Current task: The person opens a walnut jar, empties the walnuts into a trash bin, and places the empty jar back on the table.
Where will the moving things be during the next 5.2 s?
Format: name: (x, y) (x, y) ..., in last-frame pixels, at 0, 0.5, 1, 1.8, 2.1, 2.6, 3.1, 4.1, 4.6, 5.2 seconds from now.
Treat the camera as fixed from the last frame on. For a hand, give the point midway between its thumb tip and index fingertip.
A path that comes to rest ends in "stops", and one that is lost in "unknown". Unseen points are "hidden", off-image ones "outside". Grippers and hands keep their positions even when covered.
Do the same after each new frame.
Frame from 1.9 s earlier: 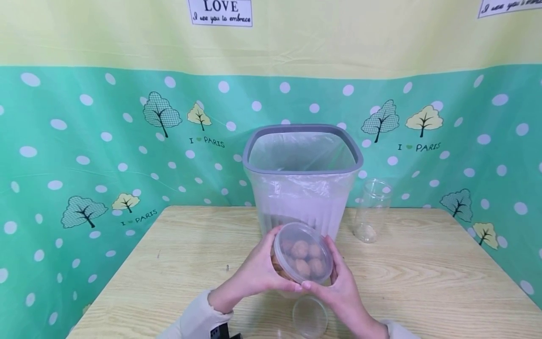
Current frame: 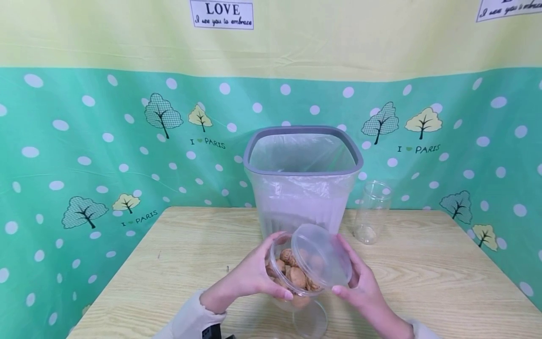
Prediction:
clear round plastic jar: (295, 269) (294, 271) (292, 271) (289, 269) (287, 265) (276, 250) (250, 229) (215, 169) (219, 142) (225, 129)
large translucent round lid: (322, 256) (346, 252) (357, 264) (347, 282) (347, 285) (341, 286) stops
bunch of brown walnuts: (295, 271) (294, 271) (293, 271) (290, 269) (289, 267) (278, 250) (252, 230) (220, 171) (222, 145) (228, 133)
left hand: (287, 264) (282, 264) (280, 265) (278, 264) (276, 261) (264, 245) (238, 223) (202, 161) (209, 132) (215, 118)
right hand: (334, 259) (358, 259) (368, 265) (358, 281) (357, 284) (354, 274) (368, 209) (353, 137) stops

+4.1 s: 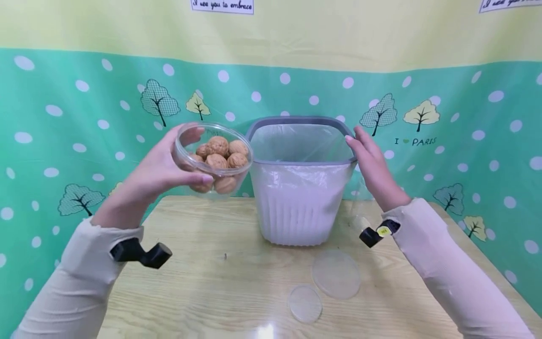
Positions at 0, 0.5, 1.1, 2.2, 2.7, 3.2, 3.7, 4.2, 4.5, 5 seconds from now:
clear round plastic jar: (214, 159) (218, 131) (224, 118) (238, 108) (241, 104) (249, 103) stops
bunch of brown walnuts: (219, 161) (222, 135) (227, 123) (242, 114) (245, 110) (252, 110) stops
left hand: (201, 151) (208, 122) (215, 107) (234, 101) (238, 97) (246, 97) stops

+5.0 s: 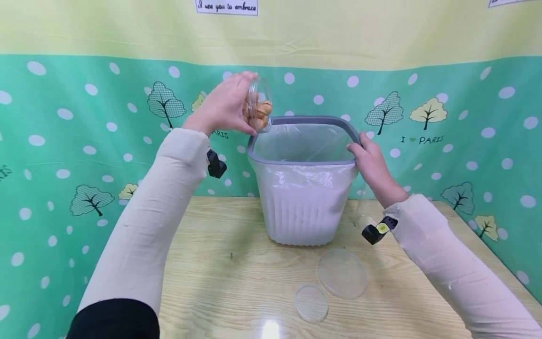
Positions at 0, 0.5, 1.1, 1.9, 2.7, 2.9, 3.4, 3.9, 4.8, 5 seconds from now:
clear round plastic jar: (256, 104) (257, 103) (260, 101) (264, 103) (264, 104) (265, 105) (267, 108) (269, 108) (271, 107) (273, 108)
bunch of brown walnuts: (258, 112) (262, 112) (260, 116) (264, 119) (263, 119) (264, 119) (266, 123) (267, 123) (267, 121) (273, 124)
left hand: (253, 102) (256, 102) (258, 99) (262, 102) (263, 104) (263, 105) (266, 108) (266, 109) (270, 109) (271, 109)

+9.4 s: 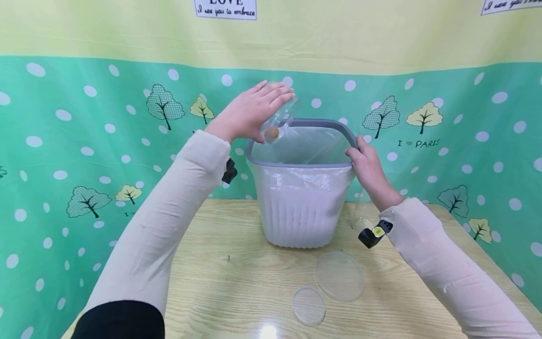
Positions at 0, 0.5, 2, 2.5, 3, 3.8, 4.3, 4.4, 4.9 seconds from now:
clear round plastic jar: (277, 115) (276, 115) (237, 103) (222, 115) (218, 126) (213, 151) (216, 174) (216, 180) (221, 200)
left hand: (276, 119) (275, 120) (229, 101) (214, 106) (205, 117) (198, 146) (204, 172) (205, 178) (210, 200)

